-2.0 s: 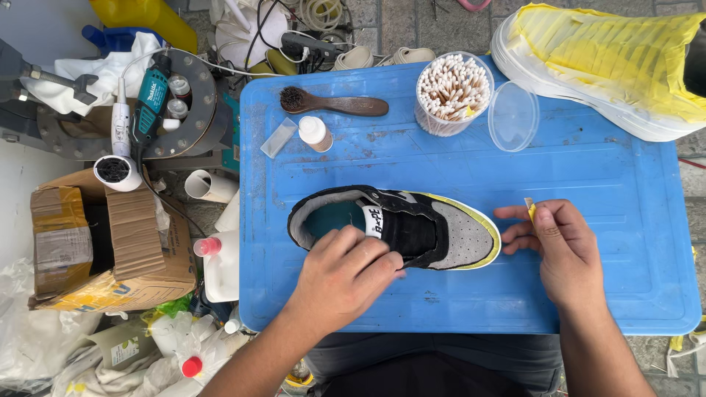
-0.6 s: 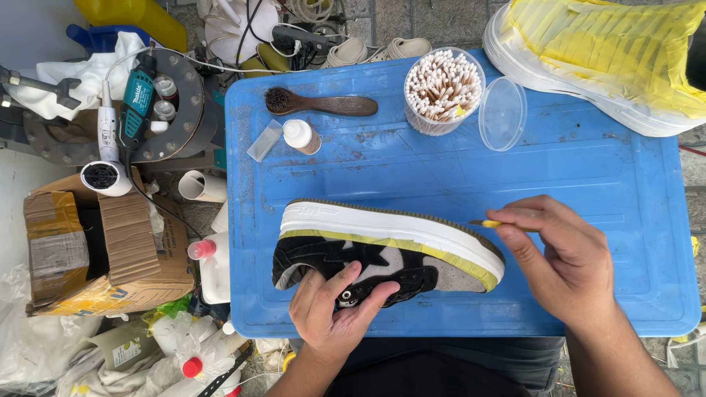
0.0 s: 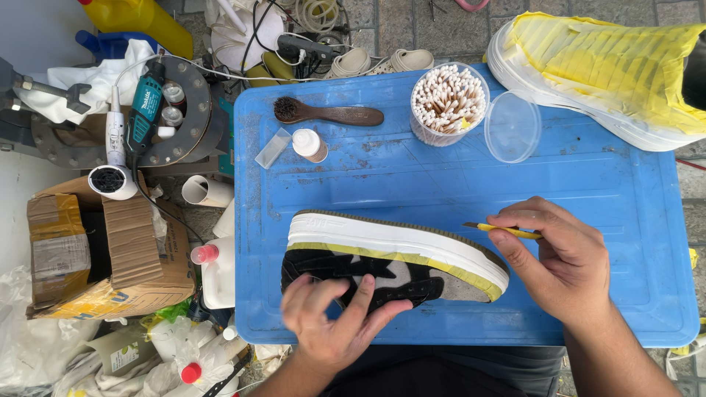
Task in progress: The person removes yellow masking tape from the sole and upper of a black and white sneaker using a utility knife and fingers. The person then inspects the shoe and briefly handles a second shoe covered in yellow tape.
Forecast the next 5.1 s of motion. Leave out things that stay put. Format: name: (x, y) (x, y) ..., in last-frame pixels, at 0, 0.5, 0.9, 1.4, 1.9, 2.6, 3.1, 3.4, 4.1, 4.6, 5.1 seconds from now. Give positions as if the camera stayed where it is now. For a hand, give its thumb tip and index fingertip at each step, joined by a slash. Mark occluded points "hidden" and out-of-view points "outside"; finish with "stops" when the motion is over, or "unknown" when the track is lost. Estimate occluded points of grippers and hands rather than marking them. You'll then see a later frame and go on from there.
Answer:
black, grey and white sneaker: (390, 262) (391, 251) stops
utility blade wrapped in yellow tape: (500, 229) (466, 239) (452, 238) (453, 238) (456, 238) (466, 241) (474, 243) (476, 243) (482, 247) (490, 251) (496, 253)
left hand: (412, 308)/(371, 280) (410, 287)/(418, 270) (412, 285)/(420, 261) (413, 283)/(420, 259) (412, 283)/(419, 258) (413, 281)/(419, 256) (413, 280)/(419, 256) (412, 280)/(421, 256) (413, 279)/(419, 255) stops
right hand: (493, 238)/(494, 220) (471, 245)/(463, 230) (457, 250)/(450, 229) (456, 253)/(451, 229) (461, 254)/(456, 229) (472, 259)/(466, 233) (479, 261)/(475, 237) (480, 258)/(476, 234) (487, 263)/(484, 236) (493, 264)/(493, 242) (497, 266)/(498, 244)

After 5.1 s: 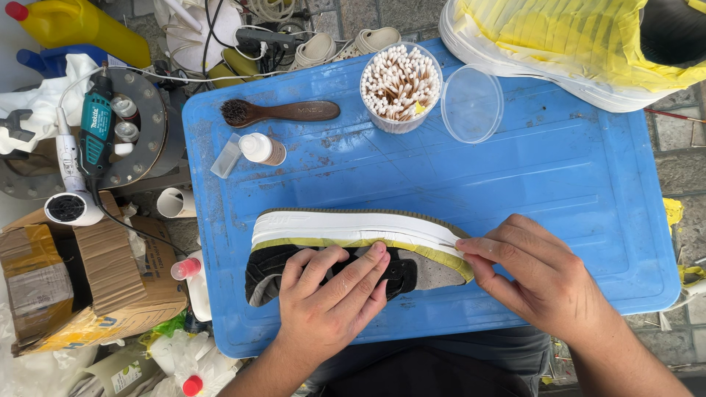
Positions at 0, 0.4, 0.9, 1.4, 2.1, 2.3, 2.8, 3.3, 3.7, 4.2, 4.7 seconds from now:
utility blade wrapped in yellow tape: (463, 247) (468, 247) (465, 247) (464, 246) (470, 246) (469, 246) (475, 249) (479, 251) (481, 251) (485, 253) (489, 257)
left hand: (384, 278)/(387, 256) (384, 277)/(388, 255) (385, 277)/(387, 255) (385, 276)/(432, 247) (392, 269)/(432, 238) (391, 267)/(432, 236) (389, 269)/(432, 239) (391, 270)/(432, 238) (389, 272)/(430, 238) stops
right hand: (467, 260)/(463, 238) (470, 255)/(469, 239) (468, 256)/(467, 238) (466, 256)/(466, 236) (469, 252)/(470, 235) (470, 254)/(470, 235) (477, 256)/(475, 237) (480, 258)/(479, 241) (482, 259)/(483, 242) (485, 262)/(486, 245) (487, 260)/(489, 250)

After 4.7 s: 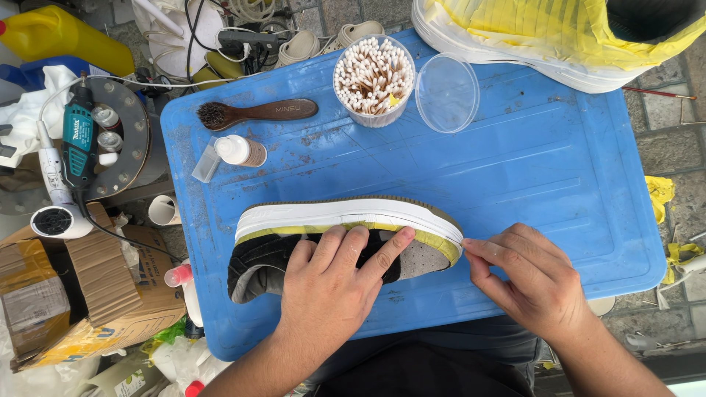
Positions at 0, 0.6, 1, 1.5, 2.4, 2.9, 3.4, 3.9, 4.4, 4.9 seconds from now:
black, grey and white sneaker: (344, 239) (345, 239) (345, 237) (345, 238) (342, 245) (344, 254) (341, 262) (344, 219) (344, 205) (347, 205)
utility blade wrapped in yellow tape: (471, 249) (480, 256) (487, 262) (486, 263) (520, 220) (476, 237) (507, 207) (499, 179) (445, 196) (404, 229)
left hand: (379, 270)/(409, 228) (375, 271)/(410, 226) (373, 273)/(409, 224) (371, 272)/(407, 225) (369, 271)/(370, 241) (355, 267)/(368, 240) (321, 321)/(312, 286) (322, 217)/(335, 189) (363, 218)/(335, 182) (369, 215)/(339, 186)
right hand: (470, 252)/(470, 242) (472, 254)/(473, 242) (475, 258)/(476, 246) (473, 258)/(477, 248) (521, 226)/(529, 214) (462, 242)/(461, 230) (503, 213)/(507, 198) (491, 183)/(495, 170) (458, 195)/(457, 186) (418, 231)/(417, 227)

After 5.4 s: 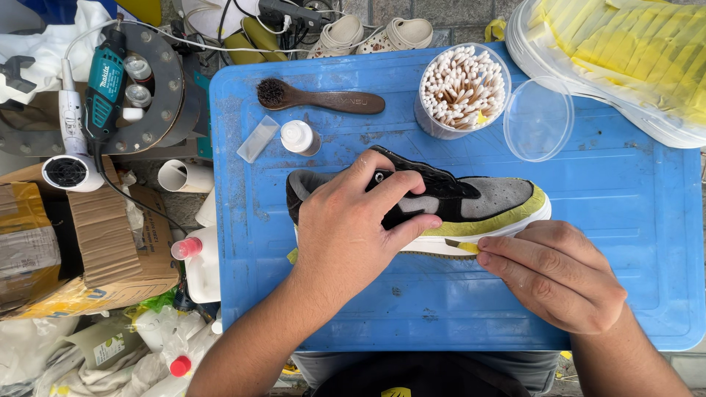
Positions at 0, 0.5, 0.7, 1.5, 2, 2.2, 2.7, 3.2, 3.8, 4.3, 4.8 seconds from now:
black, grey and white sneaker: (417, 210) (417, 209) (418, 208) (415, 208) (416, 206) (415, 206) (412, 207) (414, 219) (412, 225) (408, 214) (407, 236)
utility blade wrapped in yellow tape: (468, 247) (466, 246) (467, 246) (470, 247) (561, 223) (598, 210) (527, 253) (521, 264) (517, 271) (515, 269) (502, 266)
left hand: (439, 224)/(413, 192) (438, 224)/(412, 193) (440, 225)/(413, 191) (435, 224)/(412, 193) (435, 222)/(411, 186) (434, 222)/(411, 188) (435, 221)/(411, 189) (459, 237)/(409, 197) (455, 246)/(411, 216) (454, 245)/(421, 212) (464, 251)/(432, 212)
right hand: (478, 262)/(487, 252) (476, 261)/(488, 251) (475, 259)/(488, 252) (485, 262)/(488, 248) (569, 225)/(594, 235) (602, 221)/(626, 230) (494, 264)/(505, 237) (493, 269)/(493, 244) (484, 277)/(489, 249) (478, 280)/(482, 248) (503, 269)/(487, 228)

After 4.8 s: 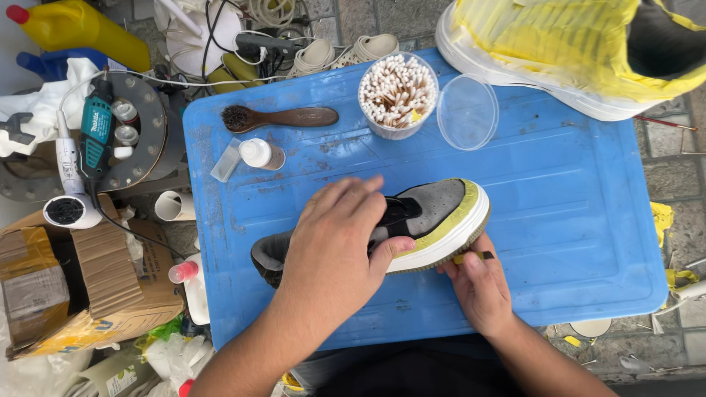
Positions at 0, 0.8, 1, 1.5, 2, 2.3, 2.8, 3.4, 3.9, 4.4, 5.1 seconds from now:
black, grey and white sneaker: (373, 236) (374, 240) (371, 239) (368, 236) (363, 235) (362, 234) (362, 231) (355, 238) (352, 247) (350, 249) (261, 309)
utility blade wrapped in yellow tape: (472, 257) (478, 257) (477, 256) (473, 256) (468, 257) (467, 257) (467, 259) (481, 250) (475, 253) (470, 251) (376, 300)
left hand: (415, 242)/(383, 210) (442, 235)/(410, 217) (439, 234)/(410, 218) (457, 226)/(404, 225) (447, 214)/(419, 210) (447, 212)/(417, 210) (444, 227)/(421, 208) (451, 233)/(411, 228) (459, 223)/(418, 233) (454, 230)/(417, 236) (342, 326)/(338, 304)
right hand: (472, 259)/(456, 223) (467, 251)/(447, 229) (463, 251)/(443, 237) (456, 250)/(439, 243) (450, 250)/(435, 251) (451, 250)/(433, 248) (450, 252)/(434, 249) (489, 237)/(458, 239) (476, 239)/(460, 246) (485, 231)/(447, 234) (385, 271)/(344, 258)

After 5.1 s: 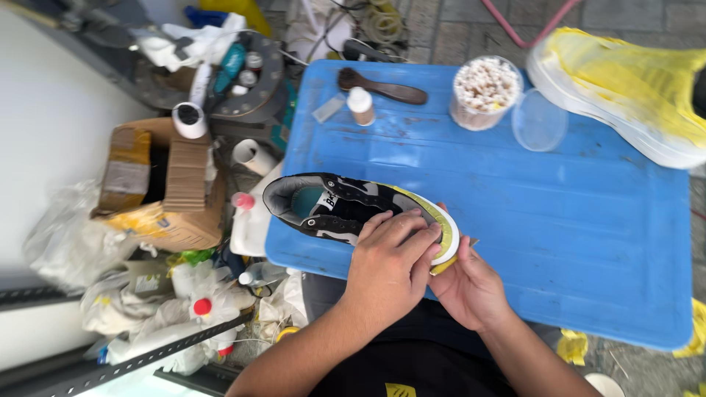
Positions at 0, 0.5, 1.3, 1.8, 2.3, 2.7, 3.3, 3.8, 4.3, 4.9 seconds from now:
black, grey and white sneaker: (362, 216) (331, 182) (335, 183) (340, 180) (340, 182) (342, 180) (343, 182) stops
utility blade wrapped in yellow tape: (450, 260) (409, 235) (413, 240) (418, 241) (418, 243) (422, 242) (425, 243) stops
left hand: (434, 248)/(439, 229) (391, 206)/(381, 202) (401, 204)/(385, 202) (405, 203)/(391, 205) (408, 205)/(395, 207) (411, 215)/(394, 203) (403, 204)/(399, 198) (413, 206)/(392, 221) (415, 208)/(402, 221) (416, 209)/(400, 219)
right hand: (472, 237)/(435, 216) (420, 217)/(390, 204) (427, 222)/(396, 210) (430, 225)/(399, 212) (431, 227)/(401, 214) (436, 225)/(406, 213) (437, 225)/(407, 215) stops

